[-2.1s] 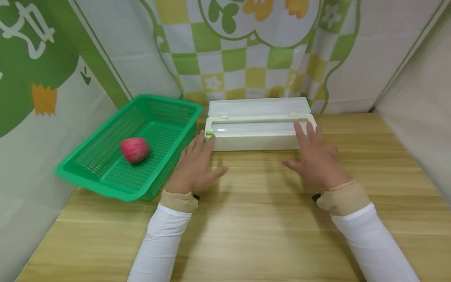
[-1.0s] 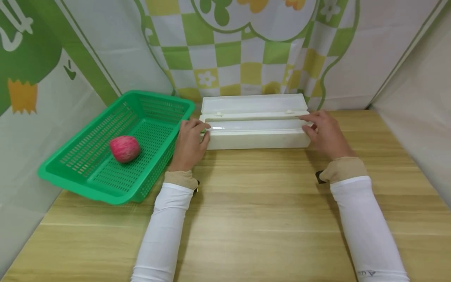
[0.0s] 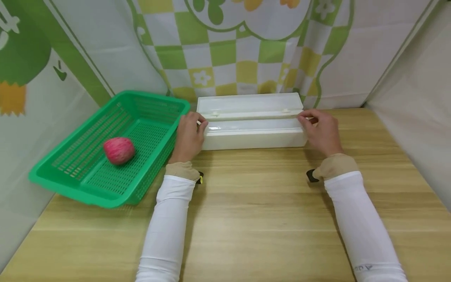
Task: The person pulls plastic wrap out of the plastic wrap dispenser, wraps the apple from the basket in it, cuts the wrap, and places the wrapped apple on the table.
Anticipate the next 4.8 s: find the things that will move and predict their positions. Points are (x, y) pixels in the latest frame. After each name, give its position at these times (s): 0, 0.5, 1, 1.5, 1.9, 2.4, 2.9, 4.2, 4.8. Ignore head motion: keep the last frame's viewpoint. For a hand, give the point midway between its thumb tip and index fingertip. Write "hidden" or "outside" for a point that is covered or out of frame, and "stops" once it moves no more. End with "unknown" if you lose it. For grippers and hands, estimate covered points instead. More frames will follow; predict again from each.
clear plastic wrap sheet: (252, 125) (253, 124) (253, 123) (253, 122) (253, 121) (253, 120) (254, 118) (254, 115) (255, 113)
left hand: (201, 123) (202, 123) (202, 122) (200, 119) (199, 117) (198, 116) (198, 113) (194, 107) (193, 104)
right hand: (291, 117) (290, 117) (290, 117) (294, 113) (296, 111) (298, 109) (299, 107) (305, 100) (307, 97)

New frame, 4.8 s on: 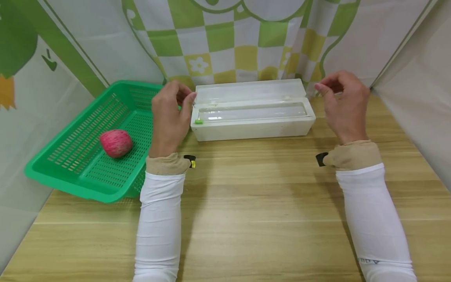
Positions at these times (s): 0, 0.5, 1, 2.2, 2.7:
clear plastic wrap sheet: (254, 103) (255, 102) (255, 101) (257, 95) (257, 91)
left hand: (189, 95) (187, 94) (185, 92) (179, 83) (172, 77)
right hand: (310, 85) (313, 82) (316, 78) (328, 67) (334, 58)

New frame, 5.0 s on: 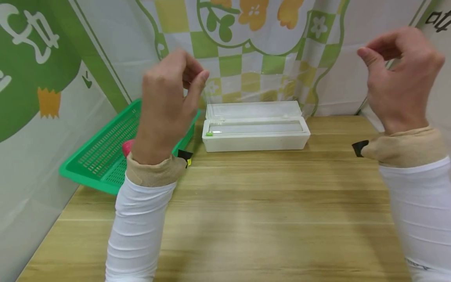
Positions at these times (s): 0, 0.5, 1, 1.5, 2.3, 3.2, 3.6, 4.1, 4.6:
clear plastic wrap sheet: (271, 92) (278, 110) (278, 138) (272, 158) (267, 179) (262, 181) (262, 181) (262, 179) (259, 179)
left hand: (197, 74) (215, 133) (229, 188) (212, 208) (205, 230) (209, 230) (211, 220) (208, 224) (209, 195)
right hand: (351, 47) (359, 61) (365, 95) (352, 146) (326, 225) (307, 224) (301, 225) (315, 230) (308, 202)

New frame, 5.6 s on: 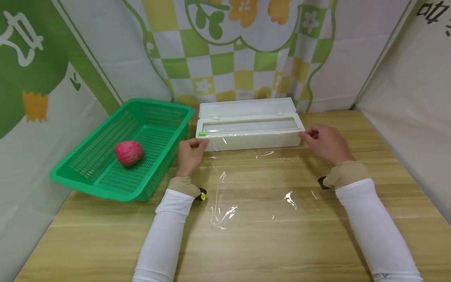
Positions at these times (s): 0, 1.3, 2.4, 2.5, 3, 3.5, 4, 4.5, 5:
red apple: (129, 154) (129, 154) (129, 154) (129, 154) (129, 154) (129, 154) (129, 154) (128, 151) (136, 145)
left hand: (203, 141) (198, 142) (195, 137) (195, 138) (193, 148) (170, 130) (123, 142) (117, 147) (132, 140)

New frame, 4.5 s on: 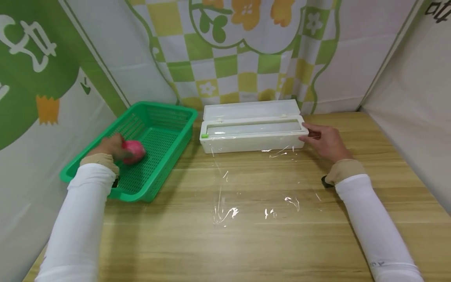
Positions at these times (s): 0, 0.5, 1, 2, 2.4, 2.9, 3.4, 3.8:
red apple: (133, 152) (140, 146) (151, 139) (149, 137) (150, 137) (150, 135) (175, 141) (211, 162)
left hand: (123, 149) (138, 141) (149, 136) (147, 138) (148, 139) (149, 138) (175, 146) (211, 164)

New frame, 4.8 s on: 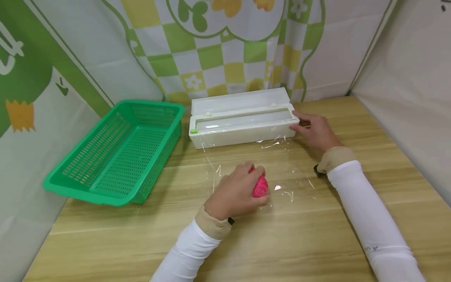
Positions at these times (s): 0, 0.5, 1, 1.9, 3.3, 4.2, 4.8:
red apple: (258, 186) (266, 190) (269, 192) (268, 193) stops
left hand: (257, 187) (265, 188) (268, 191) (265, 190) (261, 192) stops
right hand: (283, 120) (283, 120) (283, 120) (284, 121) (295, 142) (307, 198) (309, 196)

